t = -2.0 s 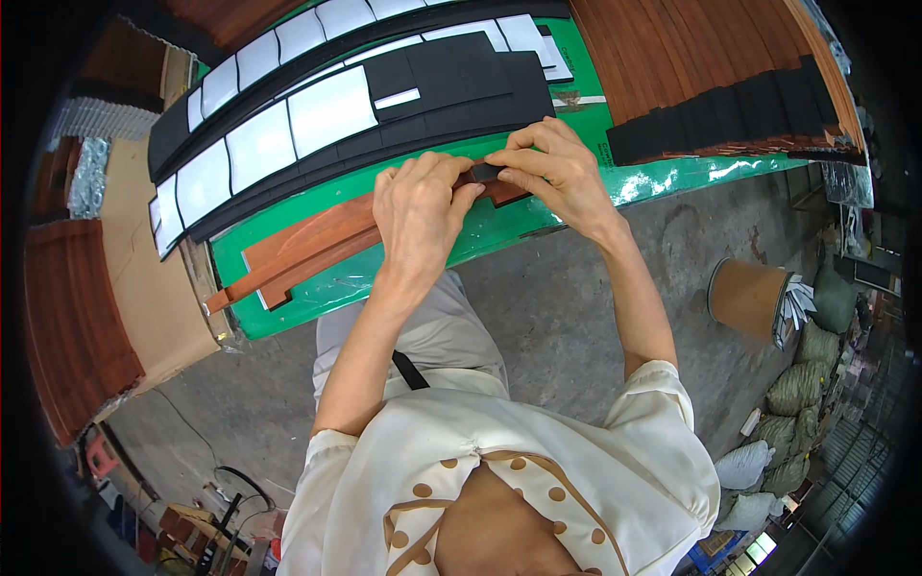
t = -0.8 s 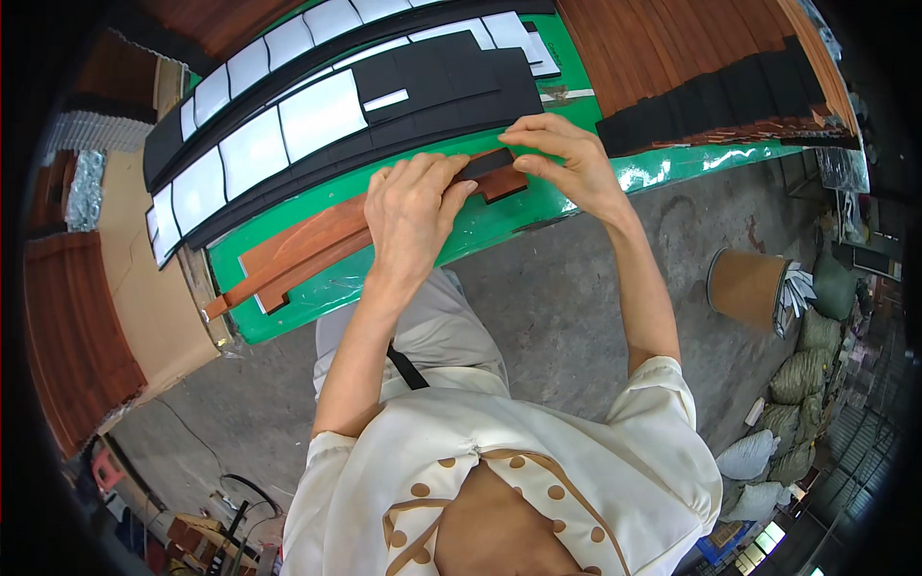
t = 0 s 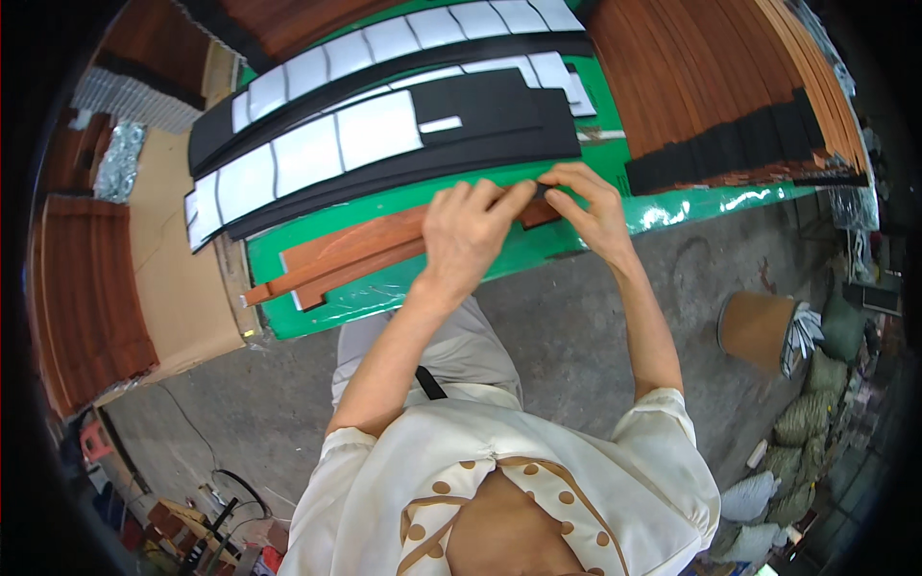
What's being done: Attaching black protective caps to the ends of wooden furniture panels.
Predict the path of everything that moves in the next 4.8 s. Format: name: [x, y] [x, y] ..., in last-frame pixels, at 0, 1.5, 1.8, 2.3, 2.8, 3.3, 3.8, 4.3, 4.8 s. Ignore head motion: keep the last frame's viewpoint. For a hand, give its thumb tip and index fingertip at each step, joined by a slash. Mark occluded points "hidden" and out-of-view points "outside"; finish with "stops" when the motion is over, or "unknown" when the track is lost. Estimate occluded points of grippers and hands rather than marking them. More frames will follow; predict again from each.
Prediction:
reddish-brown wooden panel: [395, 248] [364, 255] [364, 255] [364, 255] [364, 255] [385, 246] [376, 250] stops
long black foam pad: [540, 190] hidden hidden [505, 202] [505, 202] [514, 196] [515, 198] [520, 198] [536, 196]
short black foam pad: hidden [259, 88] [246, 75] [228, 225] [298, 344] [275, 281] [273, 284] [279, 286] [282, 279]
left hand: [506, 209]/[518, 187] [264, 144]/[254, 123] [263, 140]/[252, 121] [229, 239]/[230, 229] [293, 357]/[266, 333] [276, 295]/[263, 277] [279, 295]/[265, 278] [278, 296]/[267, 283] [286, 293]/[273, 279]
right hand: [545, 195]/[543, 177] [269, 91]/[268, 87] [259, 79]/[258, 76] [247, 234]/[222, 227] [313, 354]/[292, 338] [282, 291]/[270, 276] [283, 291]/[271, 275] [295, 290]/[276, 278] [308, 284]/[279, 276]

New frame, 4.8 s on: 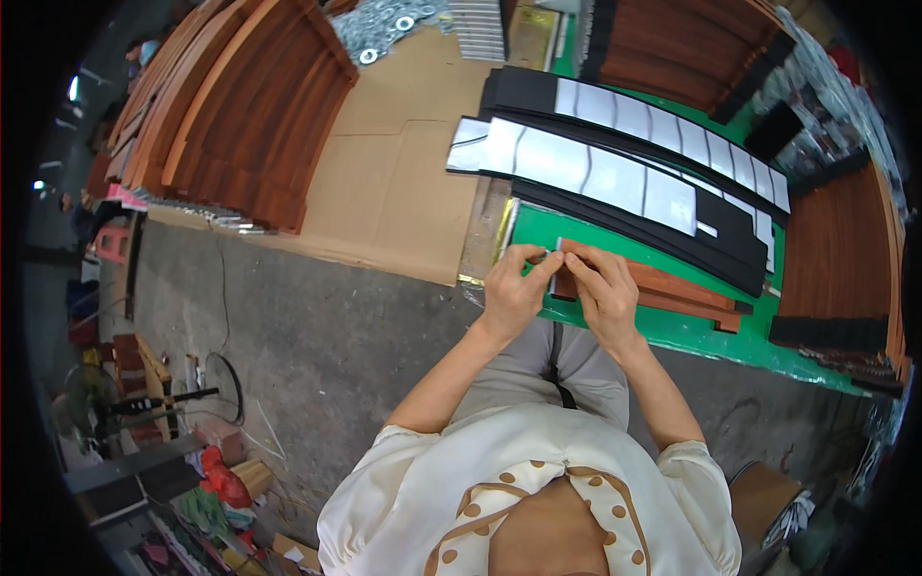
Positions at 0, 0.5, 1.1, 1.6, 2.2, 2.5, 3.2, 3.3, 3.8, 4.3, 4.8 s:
reddish-brown wooden panel: [655, 289] [644, 286] [629, 276] [623, 262] [630, 265] [625, 262] [638, 282] stops
reddish-brown wooden panel: hidden hidden hidden hidden [187, 92] [187, 84] [656, 244] [680, 254] [637, 271] [633, 279] [633, 279]
long black foam pad: [743, 308] [724, 324] hidden hidden hidden hidden hidden hidden hidden hidden hidden
short black foam pad: [559, 261] [550, 282] hidden hidden hidden hidden hidden hidden hidden hidden hidden
left hand: [543, 272]/[556, 256] [545, 274]/[541, 263] [545, 278]/[529, 248] [499, 261]/[489, 223] [179, 159]/[171, 130] [152, 137]/[153, 108] [577, 358]/[597, 342] [605, 382]/[634, 370] [550, 259]/[543, 218] [561, 225]/[561, 187] [647, 250]/[656, 231]
right hand: [576, 279]/[570, 258] [738, 306]/[740, 294] [730, 307]/[736, 295] [732, 306]/[735, 294] [733, 304]/[738, 289] [721, 299]/[721, 288] [649, 279]/[651, 253] [666, 278]/[665, 258] [662, 294]/[668, 274] [703, 258]/[706, 229] [689, 244]/[690, 229]

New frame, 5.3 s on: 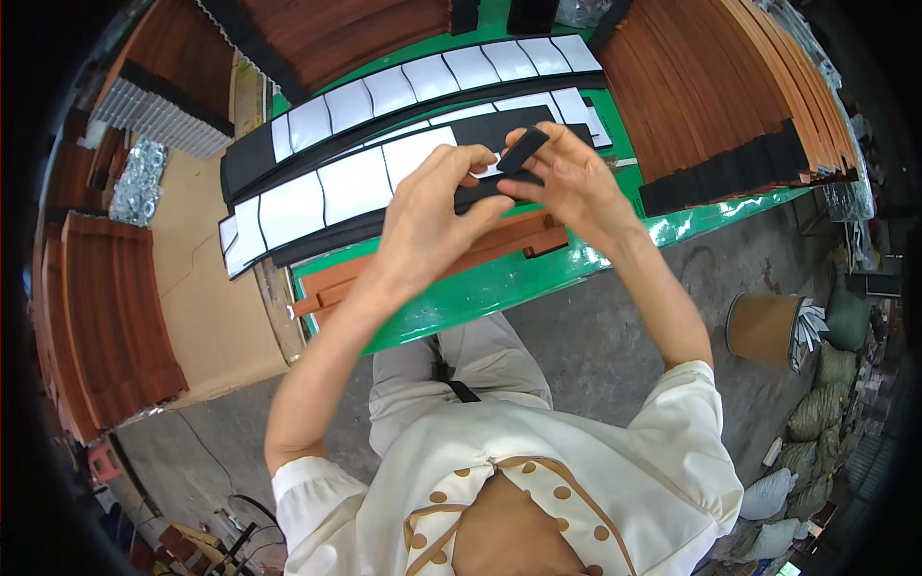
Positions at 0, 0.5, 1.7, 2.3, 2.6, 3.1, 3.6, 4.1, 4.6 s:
reddish-brown wooden panel: [475, 245] [475, 245] [445, 259] [439, 257] [437, 261] [435, 261] [430, 254] [441, 244] [443, 254]
long black foam pad: [521, 151] [532, 258] [565, 215] [556, 217] [557, 216] [564, 214] [572, 212] [571, 208] hidden
left hand: [495, 202]/[486, 164] [508, 276]/[501, 277] [541, 230]/[536, 216] [543, 230]/[536, 213] [545, 230]/[538, 213] [543, 228]/[537, 211] [543, 226]/[554, 209] [555, 229]/[562, 206] [262, 244]/[254, 218]
right hand: [550, 166]/[523, 138] [589, 249]/[597, 207] [580, 222]/[574, 205] [572, 220]/[564, 206] [572, 221]/[565, 206] [581, 216]/[574, 200] [581, 214]/[576, 200] [593, 195]/[582, 178] [419, 150]/[407, 138]

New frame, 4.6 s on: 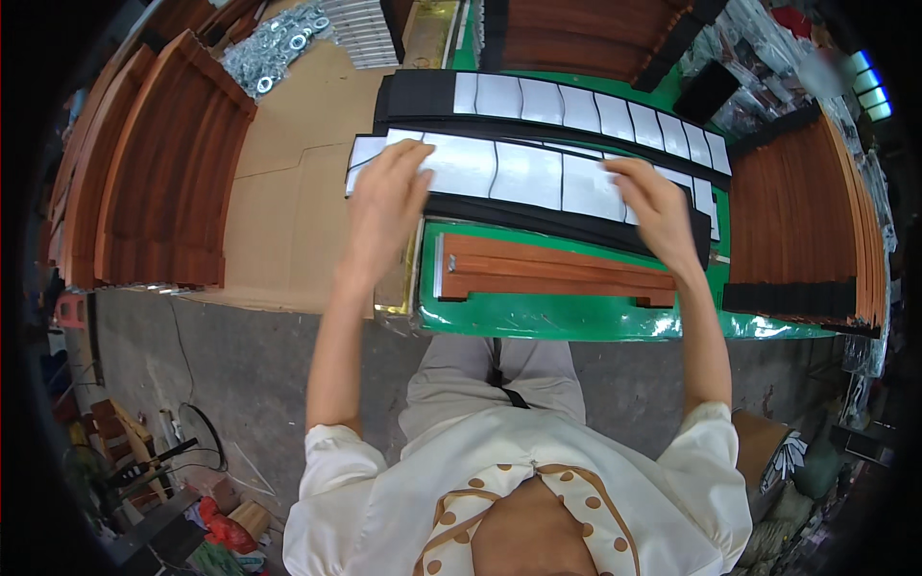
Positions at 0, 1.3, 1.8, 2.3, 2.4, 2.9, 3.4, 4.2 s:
reddish-brown wooden panel: [571, 272] [571, 272] [571, 272] [571, 272] [571, 272] [571, 272] [609, 267] [609, 272]
short black foam pad: hidden [444, 117] [446, 117] [419, 103] [445, 129] [504, 300] [483, 266] [467, 260]
left hand: [428, 181]/[436, 152] [427, 132]/[432, 113] [428, 130]/[439, 112] [422, 138]/[429, 104] [436, 177]/[453, 131] [492, 360]/[502, 286] [449, 272]/[439, 237] [461, 270]/[457, 246]
right hand: [618, 182]/[607, 165] [464, 114]/[459, 113] [457, 122]/[448, 120] [463, 118]/[465, 96] [457, 150]/[459, 121] [517, 309]/[506, 290] [492, 283]/[493, 258] [486, 273]/[482, 254]

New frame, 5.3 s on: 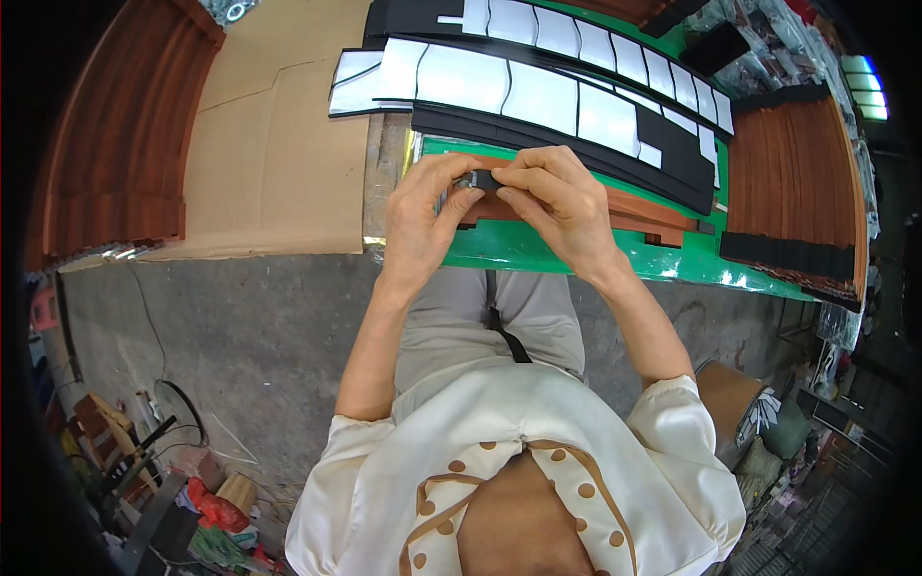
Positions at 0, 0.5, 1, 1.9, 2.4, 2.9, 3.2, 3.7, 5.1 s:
reddish-brown wooden panel: [618, 206] [583, 196] [585, 212] [563, 194] [562, 197] [617, 214] [647, 232] stops
reddish-brown wooden panel: hidden hidden hidden hidden hidden [331, 54] [517, 123] [676, 235] [691, 213]
long black foam pad: [705, 228] [691, 233] [681, 237] hidden hidden hidden hidden hidden hidden
short black foam pad: [486, 180] [500, 173] [459, 209] hidden hidden hidden hidden hidden hidden
left hand: [478, 191]/[475, 163] [478, 195]/[494, 169] [458, 210]/[439, 184] unknown
right hand: [507, 195]/[506, 171] [675, 176]/[674, 160] [692, 222]/[693, 210] [682, 210]/[682, 198] [670, 215]/[667, 206] [668, 240]/[670, 234] [671, 269]/[670, 265] [724, 211]/[724, 203] [683, 143]/[677, 142]

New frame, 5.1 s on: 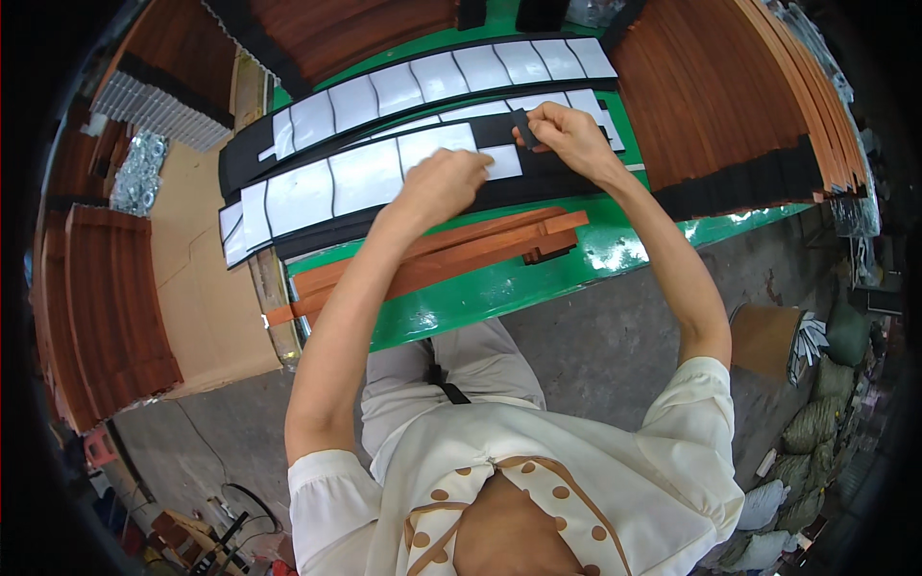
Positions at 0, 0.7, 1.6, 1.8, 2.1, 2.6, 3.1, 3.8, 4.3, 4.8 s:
reddish-brown wooden panel: [428, 251] [428, 251] [429, 265] [427, 265] [429, 265] [429, 266] [421, 264] [452, 241] [428, 250] [428, 249]
long black foam pad: [524, 128] [578, 203] [547, 221] [547, 220] [548, 220] [556, 216] [552, 214] [566, 204] [543, 238] hidden
left hand: [482, 177]/[483, 164] [570, 223]/[566, 181] [536, 234]/[527, 217] [535, 232]/[528, 216] [543, 234]/[537, 214] [539, 231]/[536, 213] [537, 229]/[540, 213] [404, 289]/[392, 263] [310, 306]/[296, 313] [322, 316]/[303, 294]
right hand: [529, 128]/[526, 129] [588, 219]/[586, 191] [567, 225]/[564, 207] [566, 225]/[563, 206] [567, 226]/[562, 207] [577, 219]/[573, 200] [575, 218]/[570, 200] [576, 212]/[569, 177] [601, 200]/[591, 181] [577, 200]/[571, 163]

